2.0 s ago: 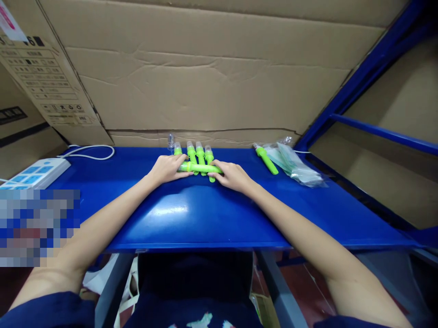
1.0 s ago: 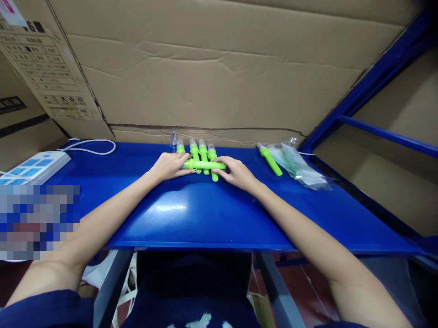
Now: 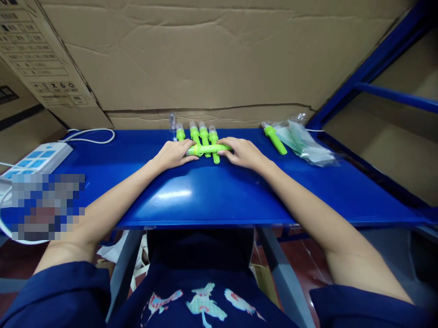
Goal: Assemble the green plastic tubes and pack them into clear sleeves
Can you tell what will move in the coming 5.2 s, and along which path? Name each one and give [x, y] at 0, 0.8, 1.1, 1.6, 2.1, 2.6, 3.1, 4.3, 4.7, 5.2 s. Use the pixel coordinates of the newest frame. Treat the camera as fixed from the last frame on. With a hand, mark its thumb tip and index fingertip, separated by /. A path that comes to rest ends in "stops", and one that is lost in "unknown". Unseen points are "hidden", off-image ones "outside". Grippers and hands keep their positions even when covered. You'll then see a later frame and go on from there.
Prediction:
green plastic tube: [205, 149] [204, 150] [205, 154] [218, 133] [226, 140] [222, 140] [222, 139] [226, 131] stops
green plastic tube: [275, 139] [275, 139] [275, 139] [275, 139] [275, 139] [275, 139] [275, 139] [262, 146] [232, 145] [238, 147]
clear plastic cap: [172, 122] [172, 122] [172, 122] [172, 122] [172, 122] [172, 122] [172, 122] [169, 124] [162, 128] [166, 135]
left hand: [197, 158]/[193, 145] [197, 158]/[192, 146] [200, 160]/[189, 152] [190, 139]/[185, 126] [187, 146]/[183, 134] [192, 156]/[189, 136] [190, 153]/[188, 139] [169, 133]/[171, 124] [166, 138]/[167, 129] [172, 140]/[170, 130]
right hand: [219, 153]/[214, 146] [212, 157]/[213, 149] [214, 155]/[213, 151] [228, 135]/[230, 142] [227, 147]/[229, 143] [210, 161]/[210, 144] [217, 155]/[213, 142] [253, 134]/[254, 132] [227, 132]/[228, 129] [232, 141]/[235, 133]

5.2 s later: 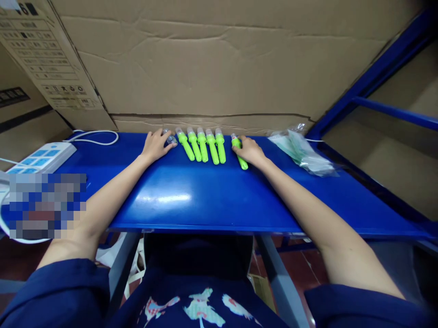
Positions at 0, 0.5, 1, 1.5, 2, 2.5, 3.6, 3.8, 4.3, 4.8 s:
green plastic tube: [240, 153] [232, 144] [215, 149] [217, 151] [217, 153] [214, 160] [207, 143] stops
clear plastic cap: [170, 138] [175, 135] [192, 139] [192, 149] [196, 155] [196, 159] [183, 147] stops
left hand: [175, 143]/[173, 134] [179, 137]/[178, 130] [197, 141]/[194, 134] [202, 153]/[197, 147] [204, 160]/[199, 150] [207, 166]/[200, 153] [196, 150]/[187, 148] [197, 154]/[188, 145] [195, 146]/[186, 147] [196, 149]/[185, 148]
right hand: [233, 147]/[237, 140] [227, 145]/[226, 131] [213, 153]/[206, 141] [211, 157]/[210, 147] [212, 157]/[209, 153] [210, 155]/[209, 160] [226, 143]/[223, 141] [229, 137]/[229, 150] [223, 135]/[224, 142] [225, 147]/[224, 143]

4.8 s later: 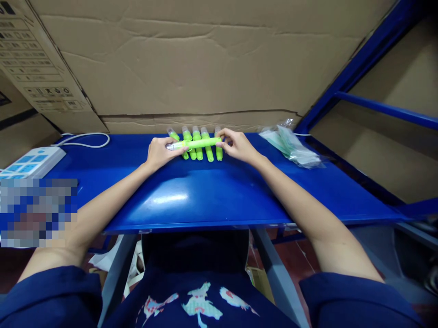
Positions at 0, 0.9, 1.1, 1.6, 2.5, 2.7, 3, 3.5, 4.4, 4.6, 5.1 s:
green plastic tube: [198, 143] [196, 149] [196, 150] [195, 148] [195, 153] [196, 155] [200, 161] [201, 149] [276, 133] stops
clear plastic cap: [172, 146] [173, 148] [173, 150] [173, 152] [173, 151] [175, 153] [185, 158] [182, 144] [262, 124] stops
left hand: [188, 148]/[178, 148] [186, 156]/[176, 143] [186, 158]/[177, 144] [186, 156]/[178, 146] [183, 152]/[175, 148] [186, 155]/[177, 150] [194, 165]/[186, 152] [191, 157]/[188, 131] [179, 147]/[179, 139] [178, 147]/[179, 142] [179, 148]/[179, 145]
right hand: [217, 144]/[216, 141] [212, 144]/[220, 155] [213, 145]/[219, 155] [203, 147]/[210, 151] [200, 157]/[211, 161] [199, 160]/[206, 157] [196, 167]/[199, 159] [206, 156]/[206, 152] [276, 140]/[289, 127] unknown

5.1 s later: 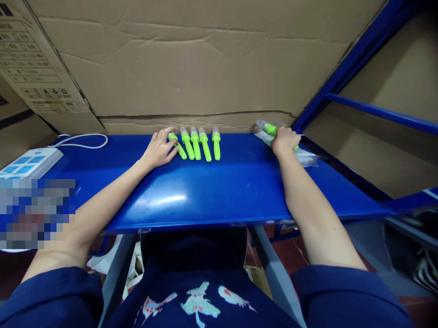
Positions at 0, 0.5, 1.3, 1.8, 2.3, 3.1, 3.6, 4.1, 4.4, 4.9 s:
green plastic tube: [274, 132] [229, 130] [213, 140] [221, 136] [227, 138] [230, 139] [227, 139] [215, 138] [215, 139] [206, 140]
clear plastic cap: [261, 125] [205, 129] [193, 134] [207, 124] [214, 120] [221, 118] [232, 115] [234, 119] [237, 120] [232, 126]
clear sleeve with green and white label: hidden [230, 99] [168, 136] [153, 129] [154, 135] [156, 146] [155, 151] [162, 158] [163, 159] [166, 164]
left hand: [178, 148]/[177, 145] [177, 147]/[178, 144] [161, 127]/[157, 100] [135, 120]/[129, 109] unknown
right hand: [282, 136]/[280, 132] [235, 130]/[230, 118] [215, 146]/[211, 136] [214, 142]/[220, 138] [218, 128]/[216, 135] [220, 132]/[222, 133] [223, 125]/[226, 129] [217, 122]/[220, 131] [215, 131]/[219, 132] [211, 131]/[214, 133]

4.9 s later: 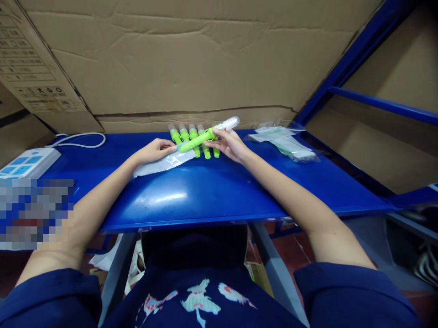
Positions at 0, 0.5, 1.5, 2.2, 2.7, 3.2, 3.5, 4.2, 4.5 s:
green plastic tube: [205, 138] [197, 142] [189, 146] [190, 146] [188, 149] [183, 151] stops
clear plastic cap: [231, 122] [220, 129] [210, 136] [211, 135] [209, 136] [204, 134] [202, 133] [201, 130] [201, 130]
clear sleeve with green and white label: [164, 162] [165, 167] [166, 164] [168, 166] [169, 168] [170, 167] [171, 167] [173, 163] [173, 164]
left hand: [179, 150]/[175, 155] [184, 158]/[181, 158] [186, 158]/[183, 155] [189, 154]/[184, 156] [191, 154]/[186, 156] [190, 149]/[187, 154] [191, 149]/[189, 152] [190, 146]/[189, 148] [190, 146]/[188, 148]
right hand: [209, 127]/[212, 130] [202, 136]/[206, 136] [204, 140]/[208, 137] [203, 138]/[212, 130] [203, 140]/[209, 132] [205, 134]/[202, 128] [205, 136]/[200, 121] [200, 145]/[202, 120] [202, 146]/[202, 124]

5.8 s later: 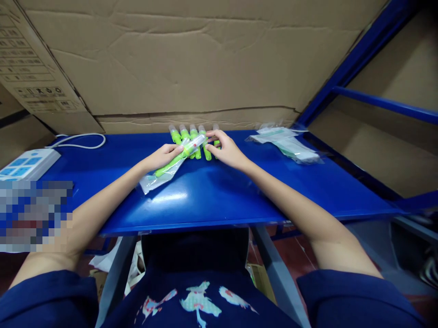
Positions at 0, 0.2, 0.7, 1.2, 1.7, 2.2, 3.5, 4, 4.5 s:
green plastic tube: [181, 156] [179, 158] [172, 163] [171, 171] [188, 175] [209, 177] [207, 178] stops
clear plastic cap: [200, 140] [198, 140] [190, 144] [191, 151] [199, 149] [205, 152] stops
clear sleeve with green and white label: [169, 168] [171, 169] [167, 170] [168, 175] [186, 182] [212, 184] [210, 186] stops
left hand: [188, 147]/[188, 156] [189, 146]/[187, 156] [188, 144]/[189, 155] [190, 144]/[194, 151] [196, 145]/[196, 149] [205, 140]/[199, 146] [201, 146]/[200, 141] stops
right hand: [206, 146]/[202, 138] [206, 149]/[200, 136] [198, 156]/[192, 139] [195, 146]/[196, 146] [199, 142]/[207, 143] [204, 141]/[209, 135] [201, 148]/[202, 144] [200, 145]/[208, 140] [198, 144]/[202, 150]

